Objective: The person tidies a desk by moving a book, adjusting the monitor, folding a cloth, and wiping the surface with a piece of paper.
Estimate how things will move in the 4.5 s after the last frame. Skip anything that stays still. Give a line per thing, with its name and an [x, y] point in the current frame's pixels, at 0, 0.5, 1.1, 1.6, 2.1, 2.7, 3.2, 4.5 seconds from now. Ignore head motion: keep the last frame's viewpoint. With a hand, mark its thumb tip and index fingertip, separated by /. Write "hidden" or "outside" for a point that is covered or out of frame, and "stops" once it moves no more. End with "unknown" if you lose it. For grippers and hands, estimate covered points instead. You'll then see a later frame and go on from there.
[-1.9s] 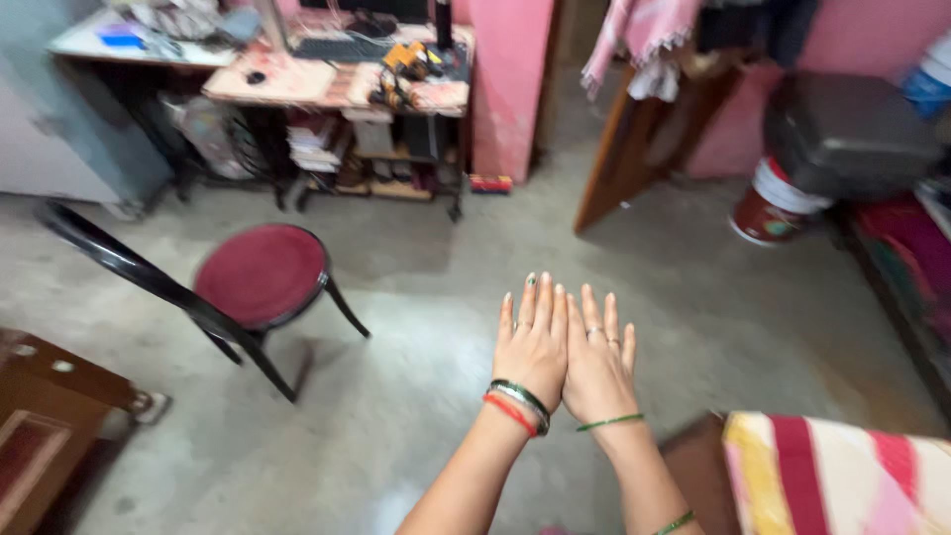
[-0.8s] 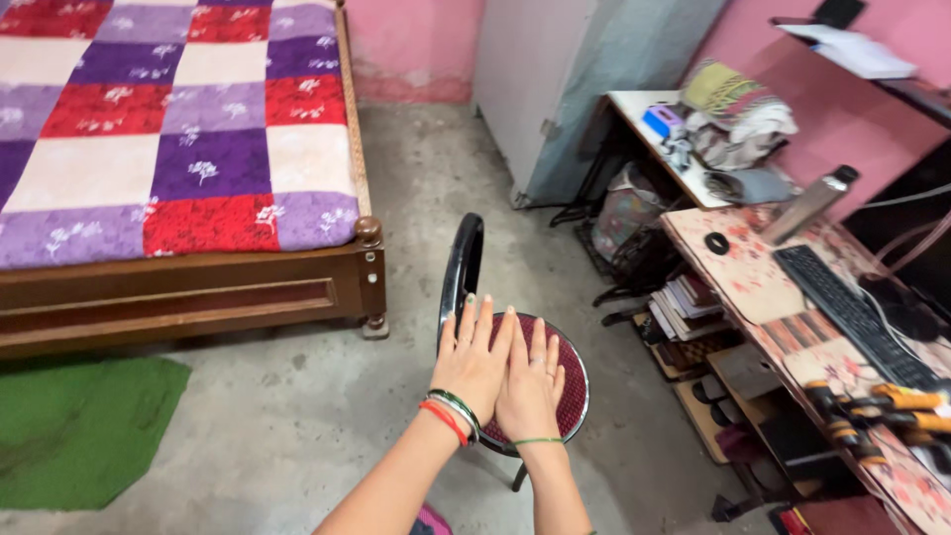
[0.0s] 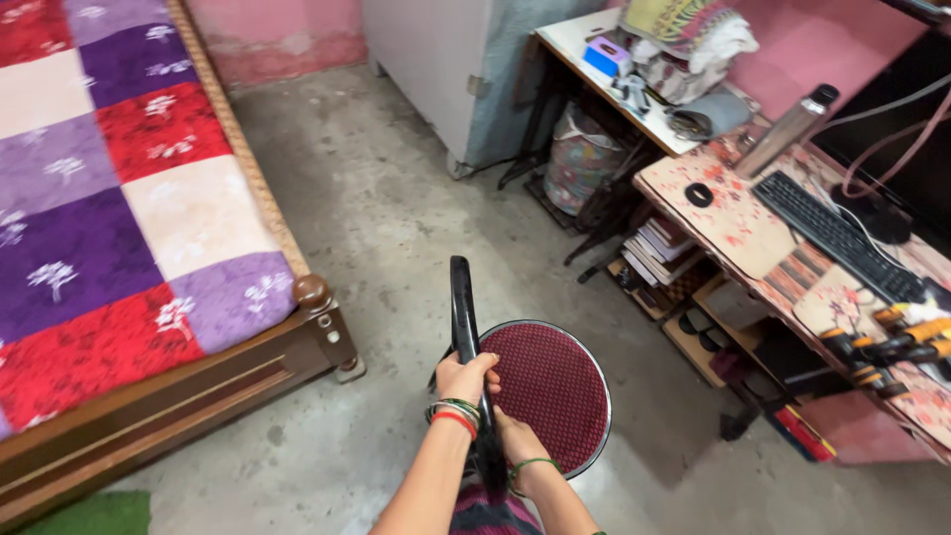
black chair with round maroon seat: [513, 386] [540, 358] [505, 259] [494, 199] [498, 194] [508, 181] [514, 157] hidden
left hand: [492, 354]/[489, 360] [568, 270]/[563, 279] [550, 140]/[541, 144] [506, 75]/[500, 76] [527, 82]/[523, 82] [531, 77]/[530, 79] [540, 70]/[511, 47] outside
right hand: [496, 407]/[475, 416] [559, 389]/[531, 393] [554, 270]/[535, 290] [532, 182]/[522, 186] [542, 191]/[541, 193] [541, 177]/[535, 178] [613, 125]/[601, 130] [744, 70]/[744, 79]

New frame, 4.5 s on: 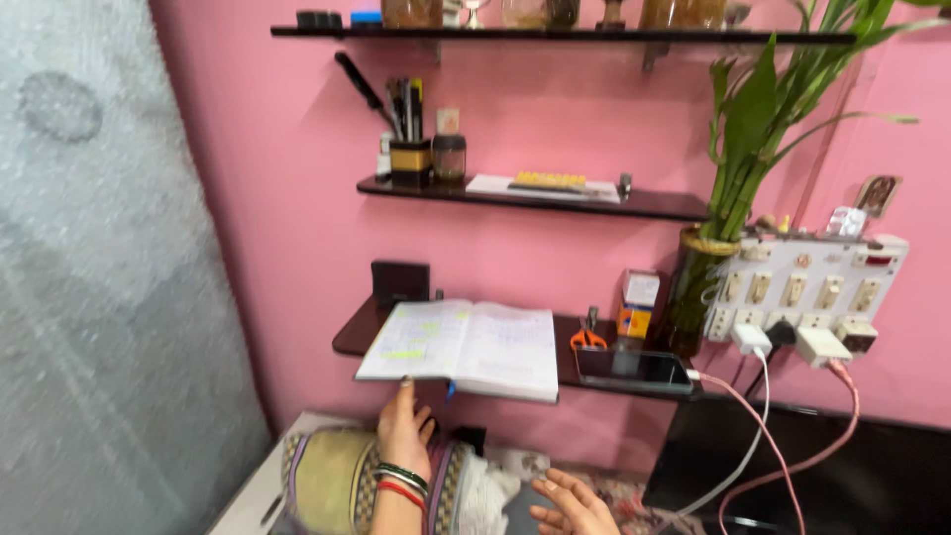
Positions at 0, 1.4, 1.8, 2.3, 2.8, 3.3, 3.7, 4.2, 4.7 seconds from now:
hardcover book with deity illustration: [464, 348] [498, 363] [481, 390] [434, 403] [467, 487] outside outside outside outside
left hand: [407, 389]/[412, 391] [505, 407]/[492, 374] [471, 424]/[455, 411] [383, 438]/[383, 427] [391, 512]/[400, 486] [471, 521]/[496, 497] outside outside outside
right hand: [552, 486]/[551, 474] [531, 402]/[516, 405] [514, 414]/[492, 415] [509, 399]/[492, 411] [561, 488]/[543, 485] outside outside outside outside

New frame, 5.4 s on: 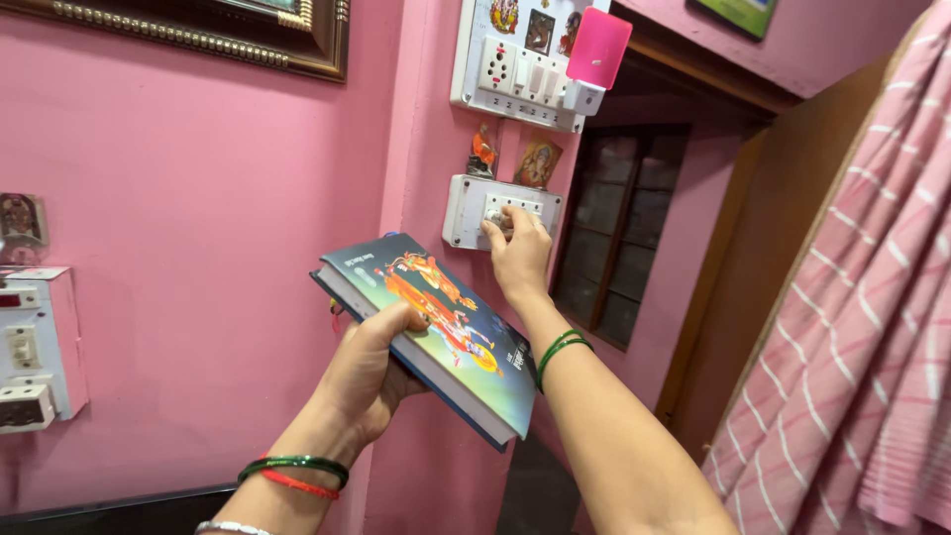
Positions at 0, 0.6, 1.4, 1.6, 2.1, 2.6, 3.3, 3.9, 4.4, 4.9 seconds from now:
hardcover book with deity illustration: [434, 327] [461, 314] [441, 438] outside hidden hidden hidden hidden hidden hidden
left hand: [418, 315]/[437, 308] [444, 297]/[453, 293] [381, 423]/[428, 401] outside outside unknown
right hand: [486, 226]/[502, 213] [488, 221]/[495, 215] [526, 366]/[508, 391] outside unknown

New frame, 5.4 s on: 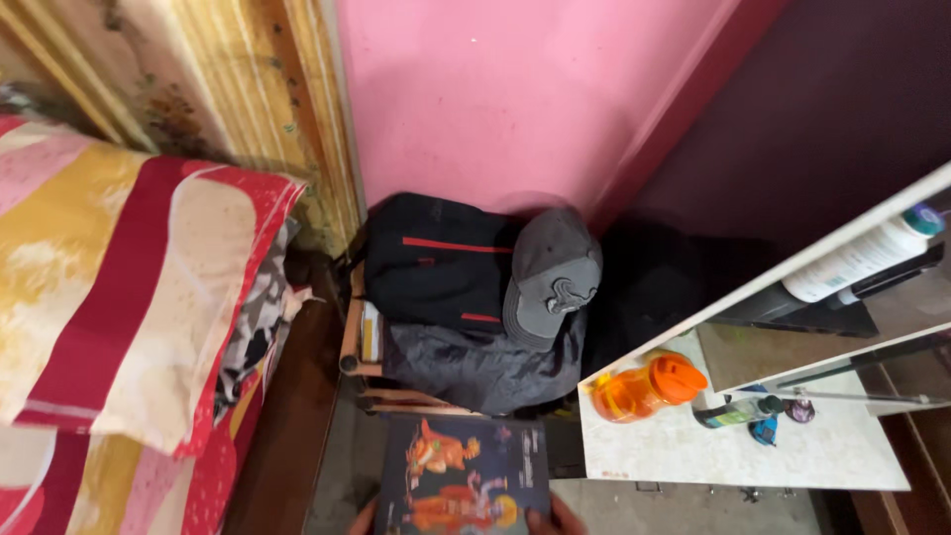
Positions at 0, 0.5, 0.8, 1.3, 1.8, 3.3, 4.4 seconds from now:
hardcover book with deity illustration: [464, 479] [651, 344] [674, 371] [624, 410] [617, 399] [544, 424] [623, 348]
grey baseball cap: [553, 276] [553, 276] [553, 276] [553, 276] [553, 276] [681, 475] [766, 408]
dark grey cloth: [478, 369] [478, 369] [478, 369] outside outside hidden hidden
left hand: [407, 469]/[401, 448] [572, 356]/[568, 325] [614, 447]/[609, 392] [612, 502]/[645, 488] [627, 491]/[629, 485] outside [614, 403]/[674, 414]
right hand: [524, 488]/[524, 464] [687, 412]/[723, 400] outside outside outside outside [713, 475]/[718, 490]

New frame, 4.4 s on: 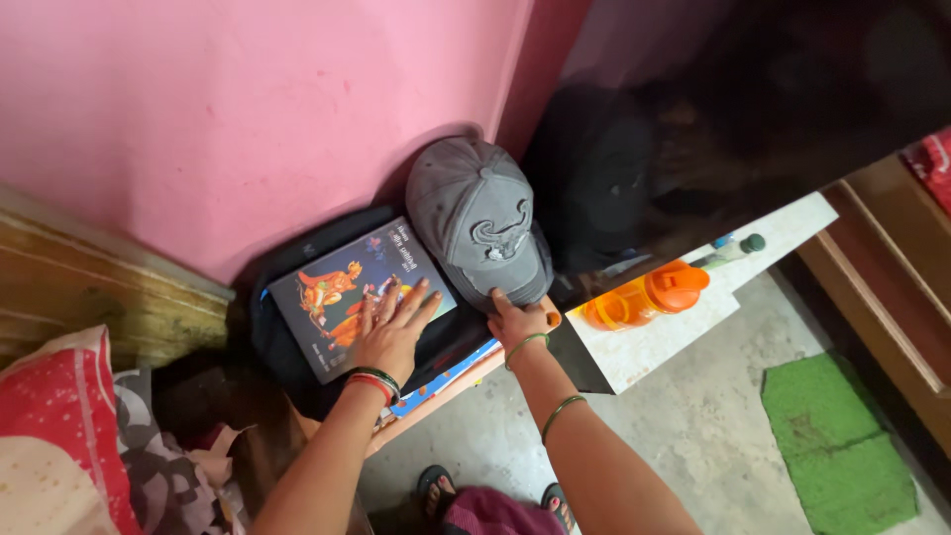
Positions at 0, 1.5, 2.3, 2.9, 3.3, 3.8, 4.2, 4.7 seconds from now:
left hand: [400, 335]/[435, 295] [719, 448]/[785, 422] outside outside outside outside outside outside
right hand: [496, 293]/[509, 294] [741, 461]/[788, 438] outside outside outside outside outside outside

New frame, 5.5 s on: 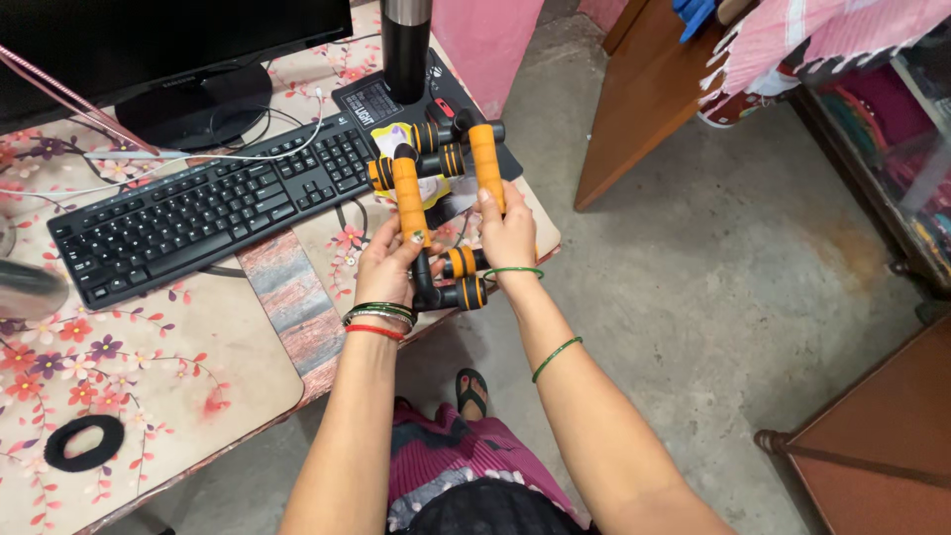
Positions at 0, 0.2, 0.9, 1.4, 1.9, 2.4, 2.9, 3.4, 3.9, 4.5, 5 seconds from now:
orange and black push-up bar: [410, 215] [416, 217] [346, 231] [379, 244] [377, 249] [373, 258] [395, 374] outside [342, 444] [292, 387] [223, 339]
orange and black push-up bar: [487, 181] [506, 170] [509, 178] [404, 236] [406, 255] [409, 271] [432, 412] outside [359, 447] [310, 394] [244, 343]
left hand: [419, 237]/[416, 211] [421, 244]/[416, 216] [355, 250]/[351, 228] [383, 257]/[383, 241] [389, 267]/[392, 258] [396, 280]/[399, 271] [404, 398]/[417, 367] outside [367, 486]/[360, 453] [345, 430]/[316, 403] [263, 393]/[235, 356]
right hand: [483, 191]/[482, 187] [501, 181]/[508, 175] [500, 188]/[510, 183] [412, 247]/[411, 239] [413, 274]/[418, 252] [415, 290]/[414, 278] [411, 445]/[430, 395] outside [353, 468]/[364, 450] [305, 413]/[309, 397] [230, 360]/[234, 351]

